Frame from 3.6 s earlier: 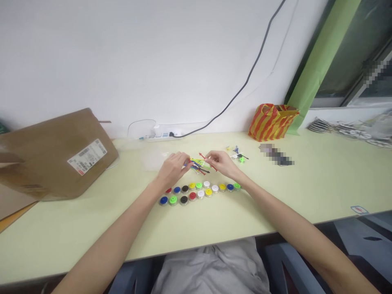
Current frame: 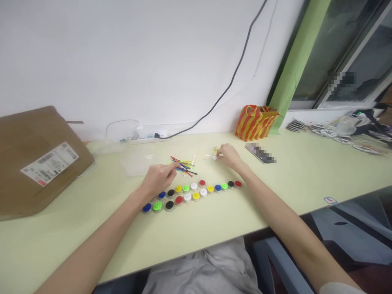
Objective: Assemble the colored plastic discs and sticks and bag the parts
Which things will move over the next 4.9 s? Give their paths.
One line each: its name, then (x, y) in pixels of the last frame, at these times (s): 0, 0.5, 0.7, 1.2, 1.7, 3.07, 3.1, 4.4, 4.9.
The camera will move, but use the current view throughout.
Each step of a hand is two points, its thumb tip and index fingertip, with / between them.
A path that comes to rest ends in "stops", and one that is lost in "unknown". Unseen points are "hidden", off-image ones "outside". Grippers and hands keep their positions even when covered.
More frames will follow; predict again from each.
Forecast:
white plastic disc: (216, 157) (193, 161) (187, 167) (187, 168) (186, 169) (182, 168) (182, 168) (213, 172) (211, 179)
white plastic stick: (213, 156) (193, 161) (188, 167) (189, 168) (187, 170) (198, 156) (197, 157) hidden hidden
left hand: (173, 169)/(179, 168) (182, 170)/(184, 162) (185, 172)/(186, 163) (186, 173)/(187, 170) (186, 174)/(189, 171) (182, 172)/(181, 171) (182, 172)/(181, 170) (181, 167)/(184, 162) (179, 166)/(184, 163)
right hand: (219, 157)/(218, 158) (197, 163)/(196, 164) (191, 169)/(192, 171) (186, 170)/(190, 175) (186, 167)/(189, 171) (197, 157)/(198, 159) (197, 158)/(197, 160) (214, 173)/(215, 174) (211, 176)/(210, 180)

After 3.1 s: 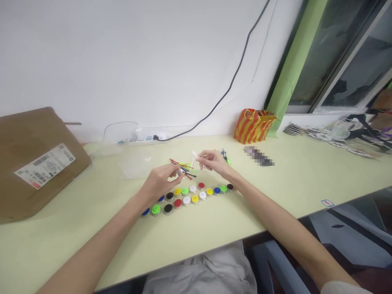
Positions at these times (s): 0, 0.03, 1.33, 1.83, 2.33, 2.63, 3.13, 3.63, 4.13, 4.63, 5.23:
white plastic disc: (181, 171) (181, 171) (212, 176) (210, 182) stops
black plastic disc: (225, 154) (225, 154) (225, 154) (225, 154) (225, 154) (225, 154) hidden hidden hidden (185, 166) (186, 169)
black plastic stick: (225, 156) (225, 156) (225, 156) (225, 156) (225, 156) (225, 156) hidden hidden hidden (187, 161) (186, 164)
left hand: (181, 175)/(180, 174) (181, 174)/(181, 173) (180, 170)/(183, 164) (178, 169)/(183, 166) (178, 168)/(182, 166) (178, 168)/(182, 166) (176, 167)/(179, 164) (176, 168)/(180, 164) (178, 169)/(182, 166) (187, 175)/(183, 174) (186, 173)/(178, 175)
right hand: (197, 160)/(198, 162) (196, 161)/(197, 163) (213, 176)/(214, 177) (210, 179)/(209, 183) (207, 178)/(202, 182) (205, 182)/(201, 187) (221, 161)/(217, 154) (223, 160)/(217, 158) (213, 157)/(205, 158) (190, 170)/(181, 173) (191, 171)/(177, 168)

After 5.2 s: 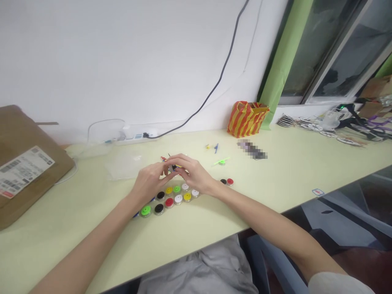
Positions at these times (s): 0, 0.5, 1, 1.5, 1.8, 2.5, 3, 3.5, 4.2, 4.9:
black plastic disc: (173, 167) (170, 170) (172, 166) (174, 165) (173, 166) (173, 174) (172, 177) (168, 174) (171, 167) (208, 171)
black plastic stick: (171, 163) (172, 167) (176, 167) (175, 162) (177, 167) (178, 174) (184, 175) (206, 167) (180, 173) hidden
left hand: (176, 171)/(169, 173) (175, 172)/(170, 170) (172, 170)/(170, 170) (173, 172)/(172, 168) (175, 173)/(173, 166) (175, 178)/(177, 174) (172, 181)/(177, 177) (170, 177)/(172, 174) (175, 173)/(170, 167) (171, 169)/(174, 160)
right hand: (181, 168)/(164, 167) (181, 169)/(165, 166) (179, 165)/(173, 153) (174, 167)/(170, 162) (174, 168)/(175, 166) (174, 171)/(179, 172) (179, 174)/(184, 174) (201, 163)/(206, 167) (179, 164)/(176, 162) (211, 170)/(211, 171)

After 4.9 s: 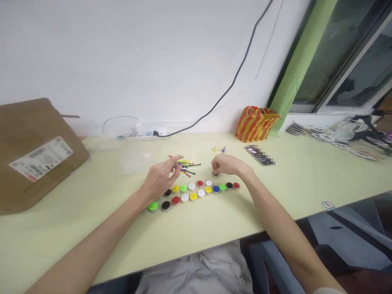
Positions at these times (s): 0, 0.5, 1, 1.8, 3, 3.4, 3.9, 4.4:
black plastic disc: (216, 172) (218, 180) stops
right hand: (218, 172)/(218, 173) (219, 183)/(220, 181) (251, 146)/(261, 137) (262, 153)/(265, 149) (263, 155)/(266, 149) (260, 155)/(264, 148) (268, 162)/(265, 149) (264, 158)/(265, 151)

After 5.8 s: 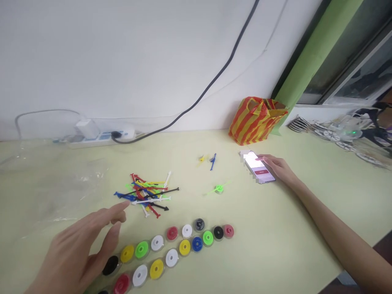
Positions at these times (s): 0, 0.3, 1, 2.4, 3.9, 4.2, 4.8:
right hand: (264, 159)/(257, 163) (264, 157)/(256, 160) (261, 162)/(258, 156) (266, 180)/(268, 158) unknown

